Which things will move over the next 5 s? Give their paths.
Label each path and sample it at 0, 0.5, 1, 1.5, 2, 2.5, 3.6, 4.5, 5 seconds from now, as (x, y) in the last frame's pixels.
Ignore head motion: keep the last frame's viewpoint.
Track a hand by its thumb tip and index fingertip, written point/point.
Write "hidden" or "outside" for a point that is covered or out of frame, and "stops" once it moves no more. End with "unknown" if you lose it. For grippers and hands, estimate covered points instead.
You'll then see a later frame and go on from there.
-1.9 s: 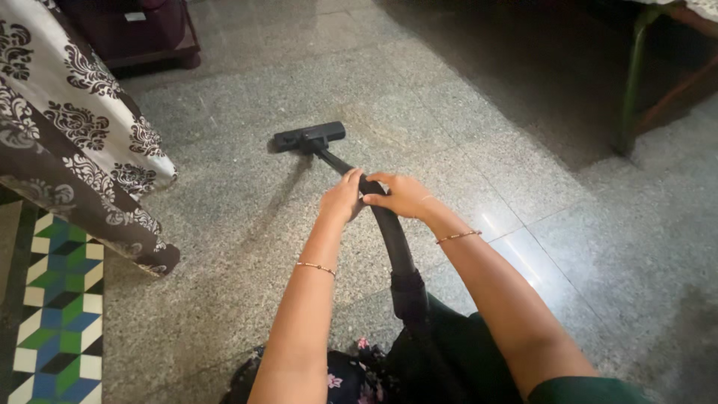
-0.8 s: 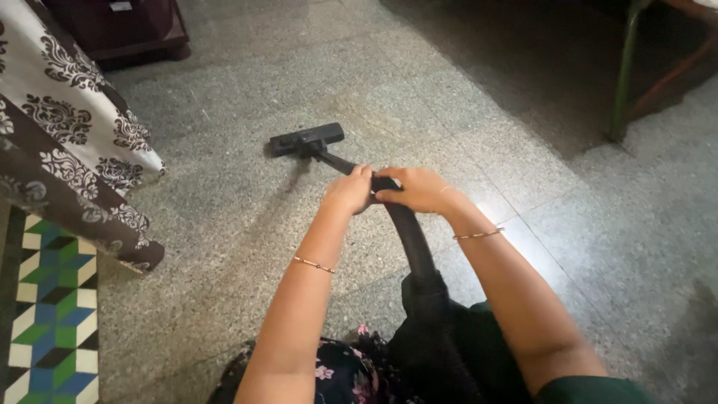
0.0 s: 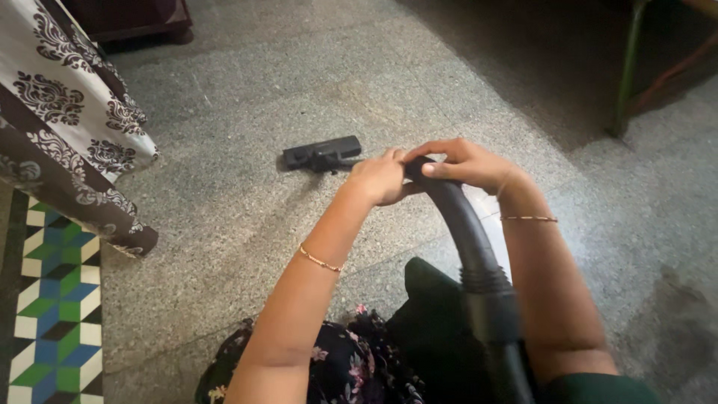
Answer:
black vacuum cleaner wand with hose and floor nozzle: (418, 168) (395, 166) (380, 158) (437, 159) (401, 152) (411, 151) (399, 150) (407, 166) (410, 156)
left hand: (426, 191)/(409, 152) (397, 190)/(378, 148) (384, 178)/(364, 136) (452, 188)/(436, 154) (402, 182)/(387, 143) (409, 177)/(395, 138) (400, 189)/(388, 138) (408, 200)/(396, 150) (407, 200)/(398, 146)
right hand: (423, 173)/(407, 160) (396, 177)/(395, 159) (375, 164)/(380, 147) (450, 152)/(446, 151) (396, 158)/(399, 144) (408, 155)/(411, 144) (390, 153)/(397, 138) (402, 177)/(406, 160) (404, 160)/(411, 146)

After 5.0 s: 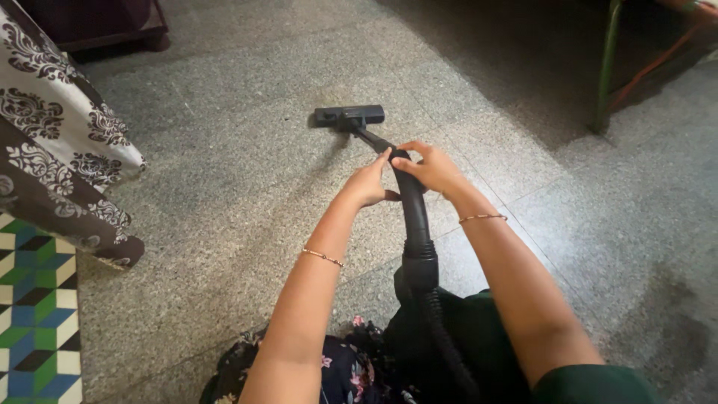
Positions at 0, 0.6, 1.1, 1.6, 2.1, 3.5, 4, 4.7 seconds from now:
black vacuum cleaner wand with hose and floor nozzle: (399, 158) (424, 177) (420, 157) (426, 172) (402, 164) (397, 173) (408, 186) (385, 175)
left hand: (399, 202)/(387, 147) (417, 212)/(415, 174) (413, 211)/(401, 157) (415, 212)/(415, 171) (403, 208)/(387, 148) (392, 208)/(386, 161) (392, 200)/(387, 191) (375, 175)/(371, 164)
right hand: (394, 163)/(401, 148) (421, 189)/(419, 170) (418, 162)/(419, 148) (424, 179)/(427, 162) (396, 171)/(401, 154) (395, 187)/(399, 167) (402, 194)/(398, 177) (382, 181)/(382, 167)

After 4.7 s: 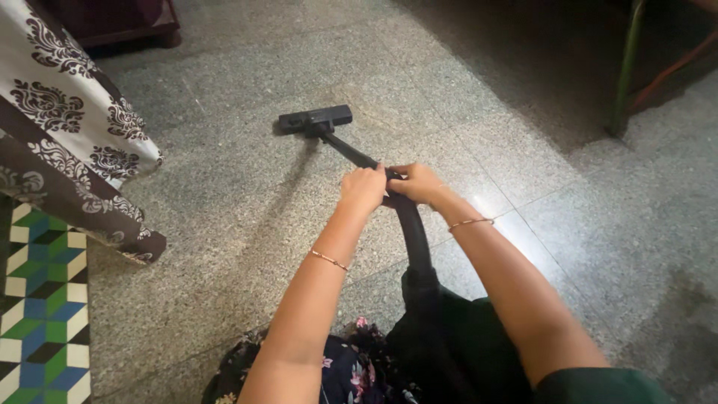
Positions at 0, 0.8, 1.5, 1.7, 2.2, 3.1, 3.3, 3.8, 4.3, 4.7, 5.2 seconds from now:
black vacuum cleaner wand with hose and floor nozzle: (392, 180) (400, 195) (368, 172) (378, 175) (397, 191) (396, 187) (403, 195) (369, 171) (384, 176) (393, 180) (371, 165)
left hand: (381, 179)/(377, 168) (386, 204)/(380, 184) (362, 184)/(354, 154) (368, 188)/(360, 170) (378, 195)/(378, 186) (389, 212)/(377, 181) (389, 215)/(380, 189) (370, 195)/(352, 153) (380, 198)/(366, 176) (383, 196)/(373, 178) (368, 183)/(354, 149)
right hand: (388, 185)/(388, 171) (394, 212)/(389, 181) (359, 187)/(368, 161) (368, 191)/(376, 166) (389, 211)/(387, 180) (389, 202)/(387, 175) (400, 216)/(391, 182) (363, 185)/(368, 163) (376, 190)/(380, 170) (385, 196)/(385, 174) (364, 175)/(369, 156)

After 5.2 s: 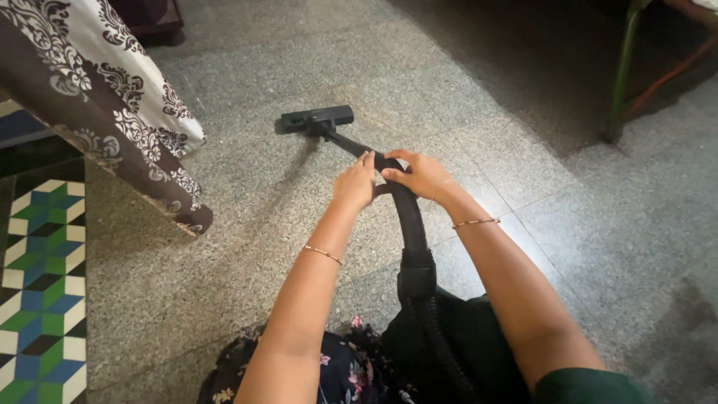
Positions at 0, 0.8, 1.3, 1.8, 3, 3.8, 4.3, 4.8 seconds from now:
black vacuum cleaner wand with hose and floor nozzle: (387, 165) (399, 170) (393, 158) (426, 178) (432, 171) (402, 158) (423, 169) (404, 155)
left hand: (383, 183)/(370, 149) (392, 187)/(379, 165) (391, 198)/(370, 150) (408, 201)/(399, 173) (409, 201)/(405, 173) (389, 198)/(384, 153) (404, 192)/(406, 161) (397, 194)/(390, 144)
right hand: (382, 174)/(387, 156) (395, 184)/(396, 164) (388, 165)/(392, 149) (431, 186)/(430, 170) (439, 173)/(436, 162) (400, 164)/(403, 152) (427, 173)/(426, 162) (403, 160)/(407, 147)

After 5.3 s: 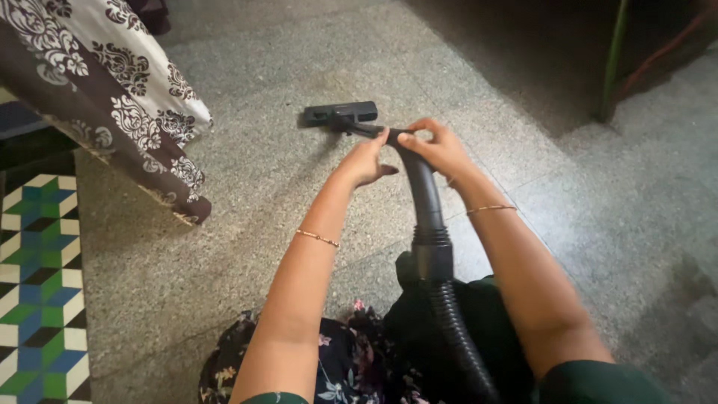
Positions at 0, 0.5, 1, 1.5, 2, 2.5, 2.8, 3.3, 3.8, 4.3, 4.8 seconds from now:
black vacuum cleaner wand with hose and floor nozzle: (401, 138) (435, 151) (403, 149) (411, 168) (386, 153) (460, 153) (552, 173) (615, 198) (622, 195) (713, 255) (671, 236)
left hand: (398, 173)/(388, 124) (427, 190)/(421, 141) (397, 193)/(389, 141) (405, 182)/(397, 163) (381, 164)/(374, 146) (482, 208)/(471, 161) (551, 238)/(549, 192) (600, 250)/(603, 211) (592, 238)/(601, 201) (649, 276)/(677, 261) (627, 263)/(642, 250)
right hand: (403, 140)/(409, 131) (439, 155)/(444, 143) (394, 161)/(402, 138) (412, 180)/(413, 170) (387, 153)/(384, 155) (453, 146)/(453, 148) (539, 167)/(546, 172) (599, 204)/(630, 197) (602, 202)/(633, 195) (695, 243)/outside (656, 224)/(682, 229)

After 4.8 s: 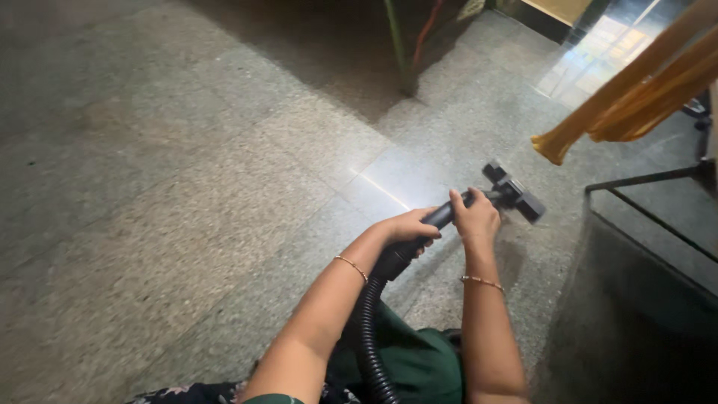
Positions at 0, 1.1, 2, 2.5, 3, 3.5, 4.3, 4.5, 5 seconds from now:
black vacuum cleaner wand with hose and floor nozzle: (464, 200) (285, 138) (298, 108) (303, 119) (292, 155) (261, 129) (289, 181) (286, 199) (262, 166)
left hand: (439, 236)/(449, 218) (307, 207)/(291, 163) (304, 194)/(281, 166) (294, 179)/(290, 182) (270, 206)/(282, 218) (218, 174)/(267, 168) (318, 253)/(314, 246) (335, 280)/(333, 265) (278, 213)/(261, 185)
right hand: (453, 191)/(472, 189) (283, 151)/(296, 127) (299, 121)/(307, 111) (294, 127)/(319, 102) (274, 157)/(285, 135) (256, 114)/(252, 115) (288, 197)/(297, 175) (287, 217)/(292, 192) (258, 174)/(274, 164)

